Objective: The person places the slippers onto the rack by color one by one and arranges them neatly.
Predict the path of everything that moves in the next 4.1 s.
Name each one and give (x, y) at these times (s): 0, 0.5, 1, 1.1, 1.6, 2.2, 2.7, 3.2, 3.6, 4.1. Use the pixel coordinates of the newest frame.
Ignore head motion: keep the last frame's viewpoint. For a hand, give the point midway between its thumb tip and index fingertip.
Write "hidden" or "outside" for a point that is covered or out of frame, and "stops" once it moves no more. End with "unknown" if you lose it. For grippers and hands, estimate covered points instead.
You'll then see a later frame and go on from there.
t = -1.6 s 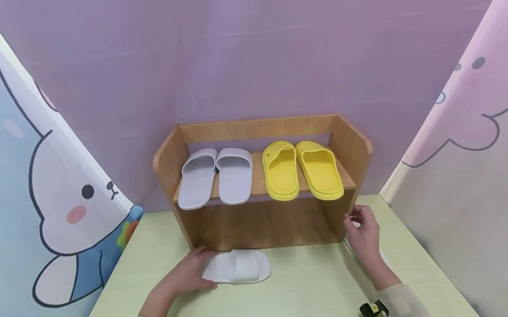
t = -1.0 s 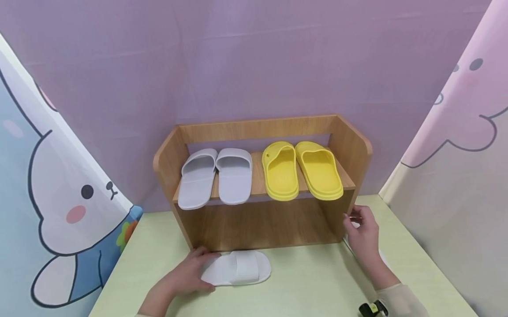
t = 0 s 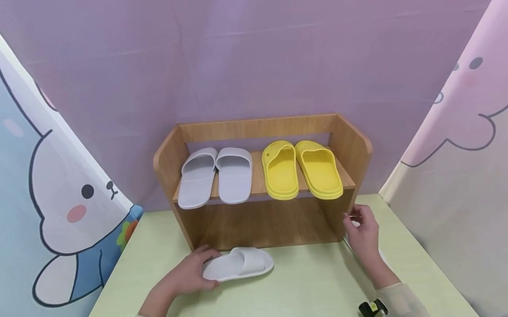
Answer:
white slipper: (238, 264) (238, 257) (233, 238) (233, 237) (232, 227) (230, 222) (228, 222) stops
left hand: (220, 273) (221, 265) (218, 252) (218, 250) (219, 243) (221, 236) stops

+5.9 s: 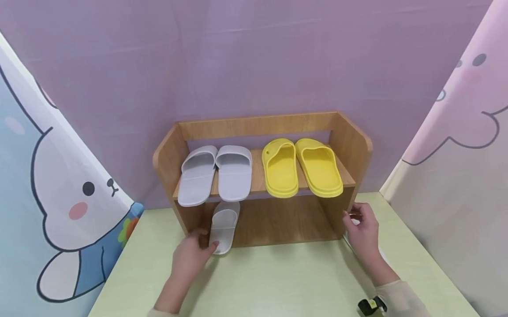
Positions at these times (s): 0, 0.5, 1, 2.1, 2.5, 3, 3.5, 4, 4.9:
left hand: (210, 239) (198, 247) (182, 233) (183, 224) stops
right hand: (346, 210) (346, 211) (347, 211) (346, 211) (346, 210) (352, 216) (365, 233) (371, 248) (369, 257)

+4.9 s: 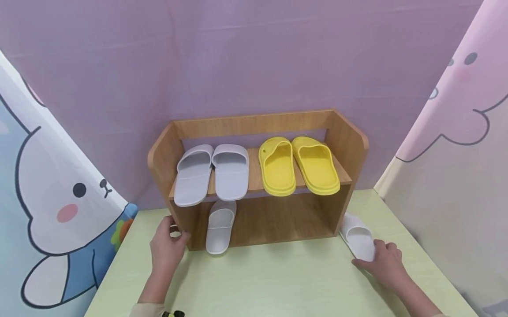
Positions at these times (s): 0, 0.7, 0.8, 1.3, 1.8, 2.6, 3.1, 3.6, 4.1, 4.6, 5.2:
white slipper: (360, 241) (361, 235) (361, 234) (365, 225) (369, 216) (377, 205) (381, 201) (384, 201) (366, 203) (348, 209) (321, 219)
right hand: (365, 253) (367, 248) (367, 247) (371, 240) (372, 233) (378, 225) (381, 223) (384, 224) (371, 225) (357, 229) (334, 238)

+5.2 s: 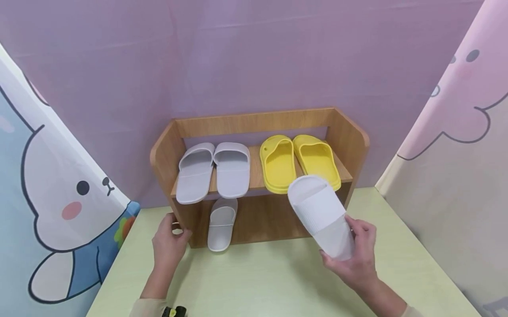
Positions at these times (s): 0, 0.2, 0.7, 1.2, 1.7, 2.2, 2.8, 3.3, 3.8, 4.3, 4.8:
white slipper: (322, 217) (314, 220) (298, 226) (285, 231) (273, 230) (269, 220) (265, 214) (260, 210) (255, 209) (254, 210) (253, 214)
right hand: (335, 235) (328, 237) (315, 241) (302, 246) (289, 244) (280, 235) (272, 224) (265, 219) (261, 220) (259, 222) (256, 226)

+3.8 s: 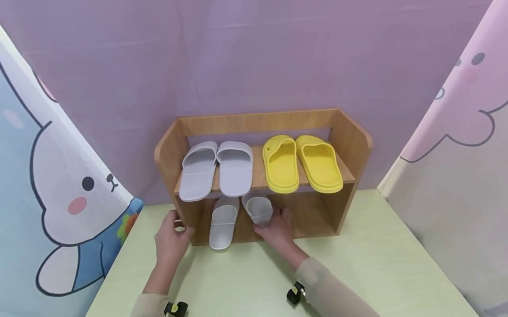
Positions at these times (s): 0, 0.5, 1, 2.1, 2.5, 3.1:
white slipper: (257, 209) (256, 210) (254, 213) (248, 220) stops
right hand: (262, 219) (260, 221) (257, 225) (247, 236) stops

